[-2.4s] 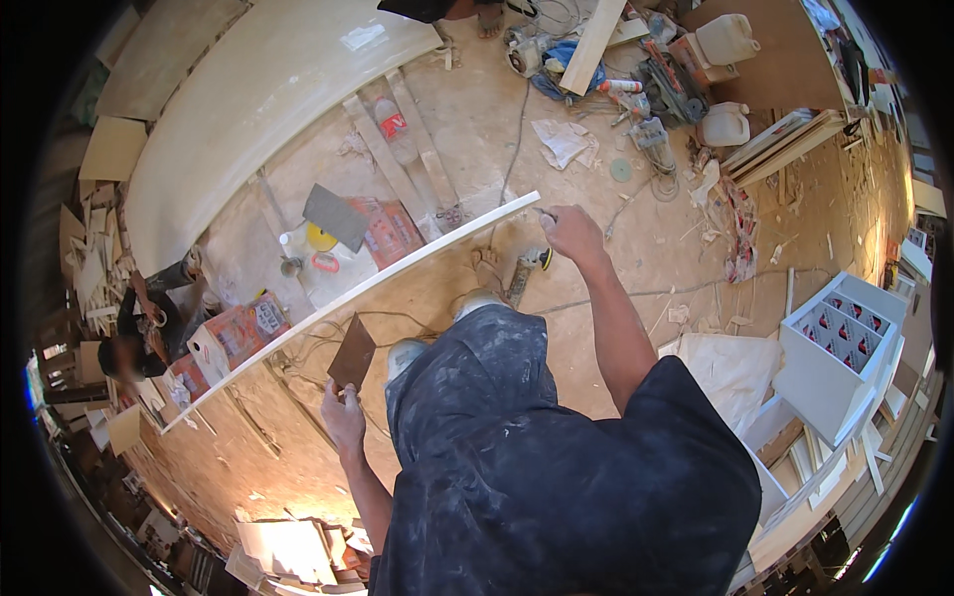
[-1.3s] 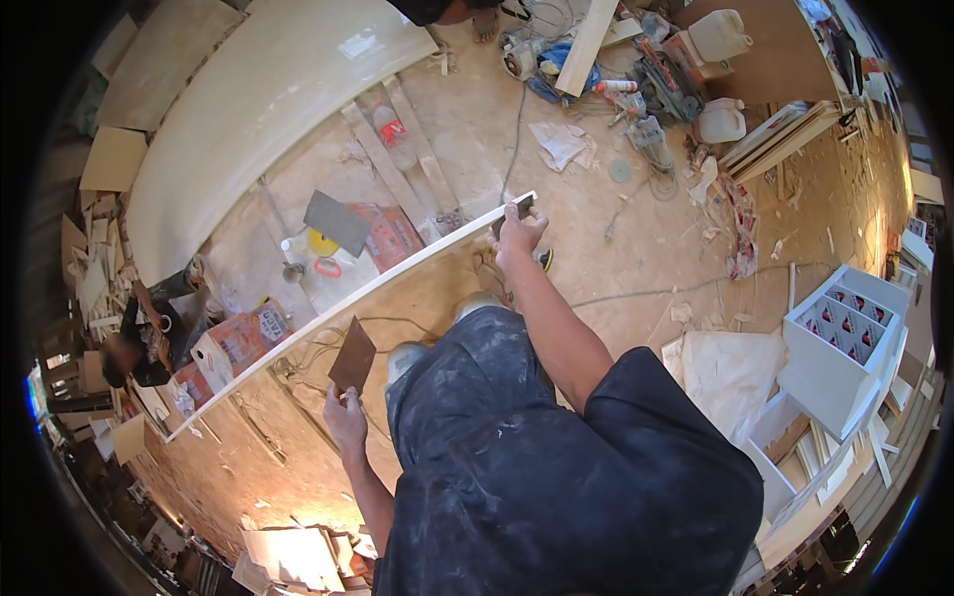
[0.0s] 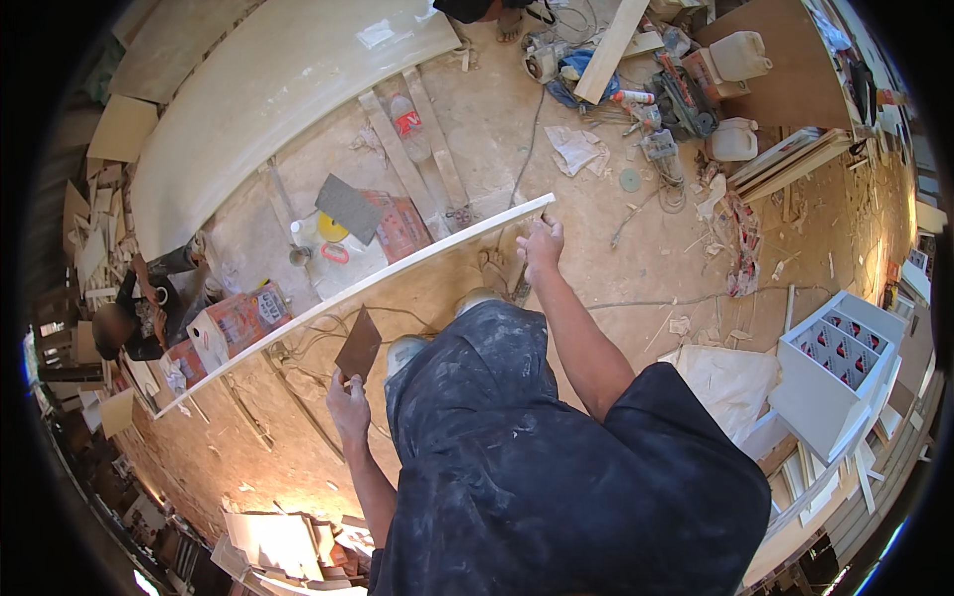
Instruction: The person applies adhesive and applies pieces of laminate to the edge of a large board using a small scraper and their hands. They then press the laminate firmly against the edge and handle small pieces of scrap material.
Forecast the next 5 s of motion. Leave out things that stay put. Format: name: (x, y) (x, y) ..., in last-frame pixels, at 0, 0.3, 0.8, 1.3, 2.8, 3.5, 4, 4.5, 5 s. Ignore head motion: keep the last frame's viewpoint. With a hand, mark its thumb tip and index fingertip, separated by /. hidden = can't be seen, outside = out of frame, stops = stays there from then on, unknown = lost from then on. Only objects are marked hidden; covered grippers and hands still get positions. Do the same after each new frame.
wide brown laminate sheet: (358, 346) (363, 343) (368, 356) (383, 429) (285, 461) (257, 437) stops
narrow brown laminate scraper: (543, 221) (557, 219) (537, 221) (409, 312) (335, 320) (344, 321) (339, 317) (351, 322) (336, 313)
left hand: (354, 378)/(346, 363) (360, 377)/(352, 362) (366, 388)/(358, 375) (395, 440)/(386, 439) (291, 470)/(289, 468) (260, 448)/(258, 444) stops
right hand: (533, 220)/(538, 217) (547, 220)/(552, 219) (520, 224)/(524, 219) (409, 322)/(409, 306) (332, 329)/(334, 313) (344, 329)/(342, 315) (339, 324)/(338, 311) (350, 332)/(350, 317) (336, 328)/(337, 311)

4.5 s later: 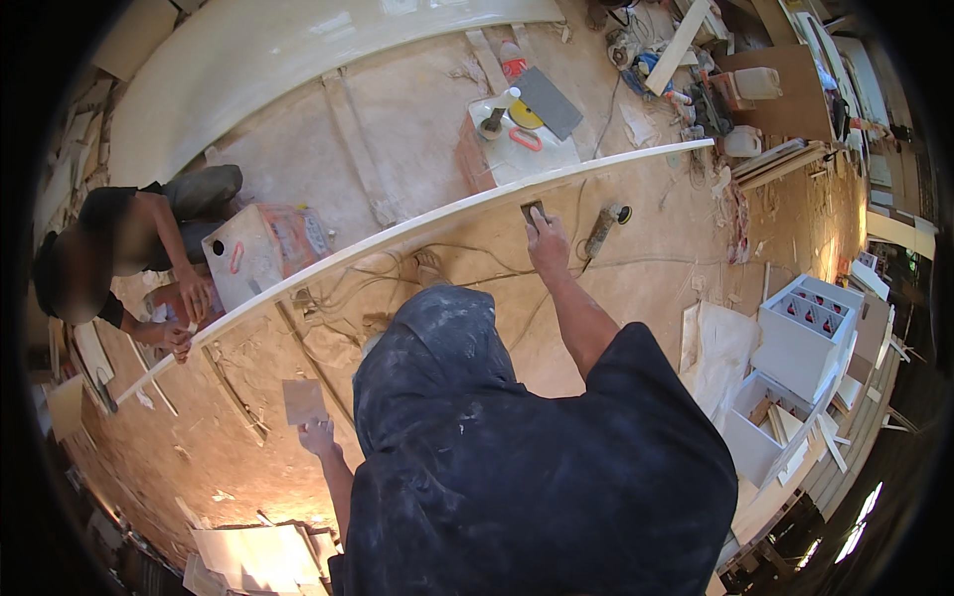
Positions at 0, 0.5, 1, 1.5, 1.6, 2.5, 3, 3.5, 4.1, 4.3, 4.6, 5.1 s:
narrow brown laminate scraper: (532, 213) (529, 197) (529, 198) (529, 196) (533, 229) (524, 205) (512, 192) (524, 181) (514, 218) (510, 192) (509, 224) (533, 184)
right hand: (527, 225)/(533, 207) (522, 214)/(529, 194) (525, 214)/(530, 196) (525, 217)/(530, 201) (528, 230)/(533, 217) (524, 218)/(527, 203) (514, 208)/(520, 193) (521, 204)/(527, 193) (514, 229)/(516, 211) (508, 212)/(513, 195) (512, 235)/(514, 221) (532, 204)/(534, 183)

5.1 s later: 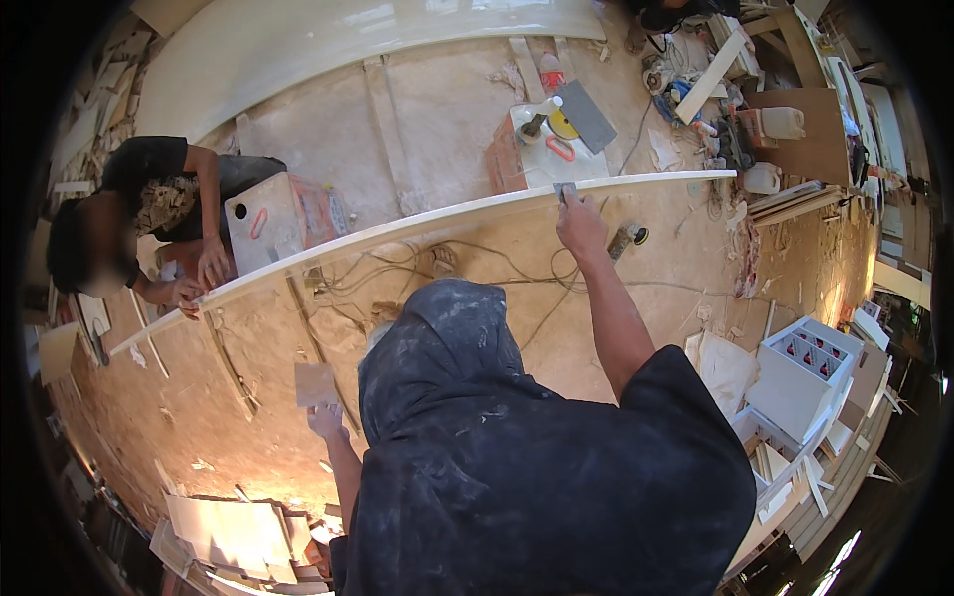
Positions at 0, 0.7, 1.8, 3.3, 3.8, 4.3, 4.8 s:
wide brown laminate sheet: (316, 383) (329, 391) (327, 392) (285, 431) (241, 425) (193, 393) (176, 367)
narrow brown laminate scraper: (565, 192) (565, 198) (544, 205) (273, 397) (247, 424) (201, 385) (185, 368)
left hand: (321, 400)/(314, 396) (334, 408)/(326, 402) (333, 409)/(324, 404) (300, 443)/(298, 438) (255, 438)/(250, 429) (208, 419)/(203, 409) (183, 395)/(181, 385)
right hand: (562, 211)/(565, 191) (569, 214)/(569, 203) (543, 228)/(545, 217) (279, 408)/(271, 388) (240, 428)/(243, 413) (192, 375)/(200, 382) (175, 368)/(182, 356)

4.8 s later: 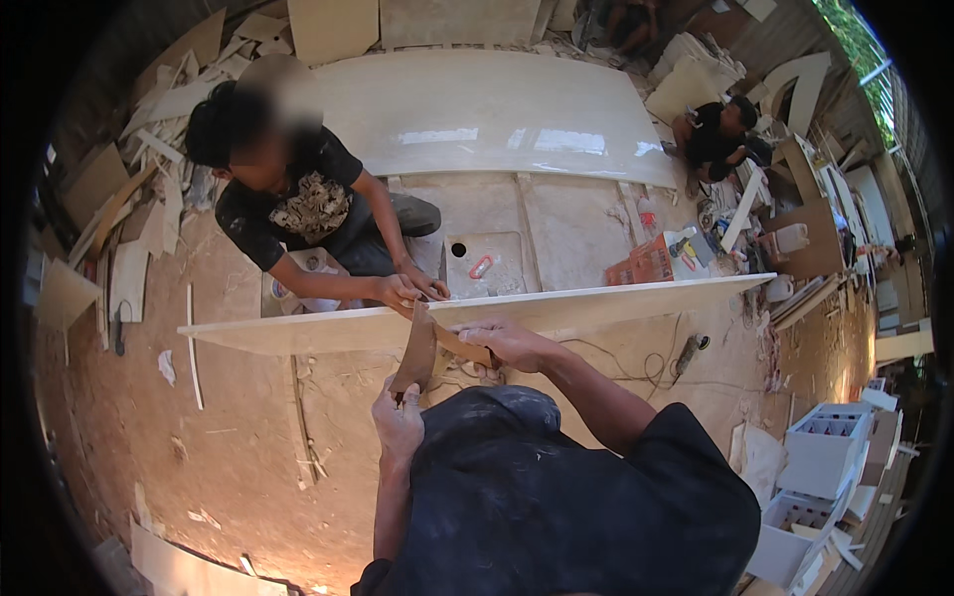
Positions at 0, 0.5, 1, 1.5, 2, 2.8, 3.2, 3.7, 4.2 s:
wide brown laminate sheet: (417, 350) (376, 391) (401, 380) (357, 375) (303, 357) (342, 337) (309, 345) (283, 328) (282, 316)
narrow brown laminate scraper: (464, 346) (407, 414) (427, 407) (387, 307) (473, 309) (363, 366) (319, 353) (314, 337) (307, 334)
left hand: (410, 388)/(407, 374) (366, 414)/(369, 397) (395, 394)/(403, 378) (336, 392)/(344, 380) (284, 374)/(288, 364) (321, 356)/(329, 341) (290, 372)/(301, 349) (266, 357)/(271, 342) (267, 343)/(274, 328)
right hand: (462, 337)/(447, 336) (409, 405)/(403, 393) (441, 395)/(420, 391) (392, 326)/(394, 305) (467, 330)/(474, 320) (366, 365)/(372, 353) (330, 345)/(319, 346) (319, 327)/(318, 325) (303, 331)/(310, 326)

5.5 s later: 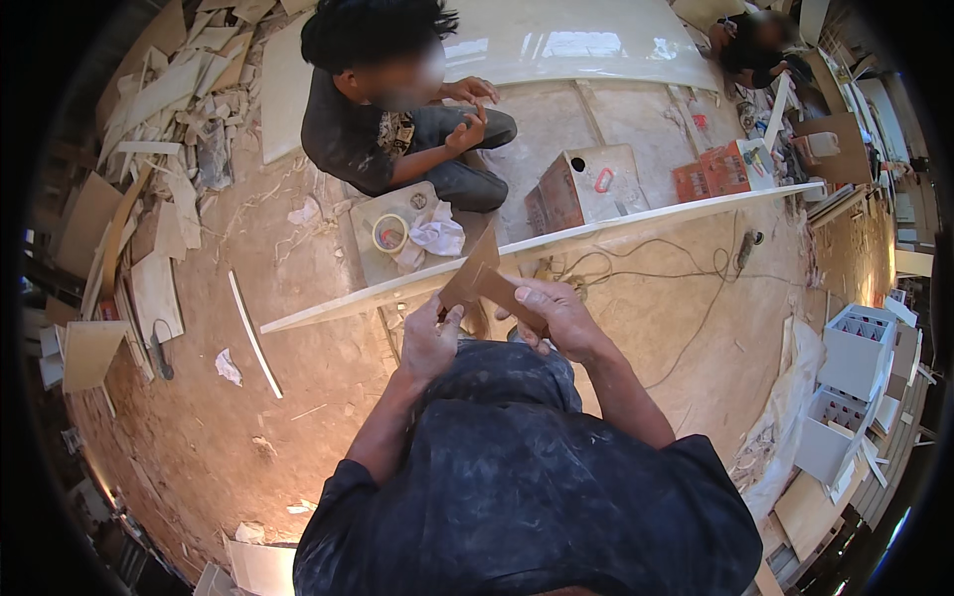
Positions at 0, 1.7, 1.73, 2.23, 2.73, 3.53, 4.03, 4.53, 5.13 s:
wide brown laminate sheet: (473, 268) (481, 264) (484, 265) (387, 279) (339, 332) (707, 404) (667, 430) (595, 416) (378, 384)
narrow brown laminate scraper: (510, 299) (516, 279) (527, 276) (161, 119) (357, 309) (718, 427) (676, 440) (666, 398) (143, 96)
left hand: (458, 312)/(458, 283) (473, 298)/(472, 286) (473, 298)/(473, 286) (397, 314)/(393, 303) (355, 352)/(349, 343) (691, 419)/(699, 394) (651, 446)/(652, 428) (582, 431)/(577, 413) (387, 403)/(379, 393)
right hand: (522, 288)/(500, 279) (519, 295)/(510, 272) (521, 292)/(512, 270) (191, 121)/(156, 127) (394, 313)/(340, 331) (712, 432)/(722, 416) (679, 446)/(681, 430) (669, 411)/(669, 389) (170, 100)/(140, 105)

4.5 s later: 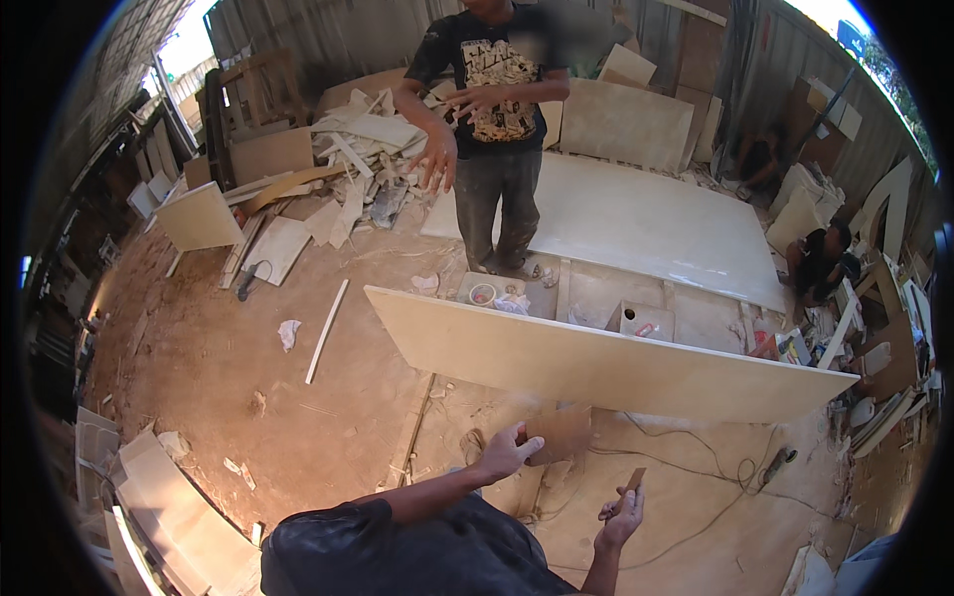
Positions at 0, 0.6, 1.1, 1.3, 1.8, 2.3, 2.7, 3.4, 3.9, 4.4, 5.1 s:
wide brown laminate sheet: (559, 435) (419, 344) (384, 320) (443, 295) (564, 326) (709, 389) (733, 391) (730, 414) (719, 426) (713, 446) (711, 420)
narrow brown laminate scraper: (634, 483) (424, 109) (492, 368) (549, 299) (608, 359) (736, 422) (732, 445) (744, 444) (745, 455) stops
left hand: (542, 438)/(546, 430) (415, 358)/(415, 352) (381, 333)/(380, 330) (432, 312)/(436, 304) (547, 343)/(548, 331) (697, 409)/(693, 387) (720, 416)/(716, 385) (705, 458)/(710, 416) (698, 466)/(707, 425) (685, 475)/(707, 442) (693, 459)/(693, 423)
right hand: (632, 493)/(640, 479) (434, 123)/(420, 111) (491, 378)/(495, 360) (543, 316)/(554, 296) (622, 363)/(606, 350) (747, 431)/(734, 411) (747, 439)/(730, 448) (759, 440)/(741, 452) (759, 452)/(742, 455) (753, 443)/(736, 448) (752, 453)/(735, 456)

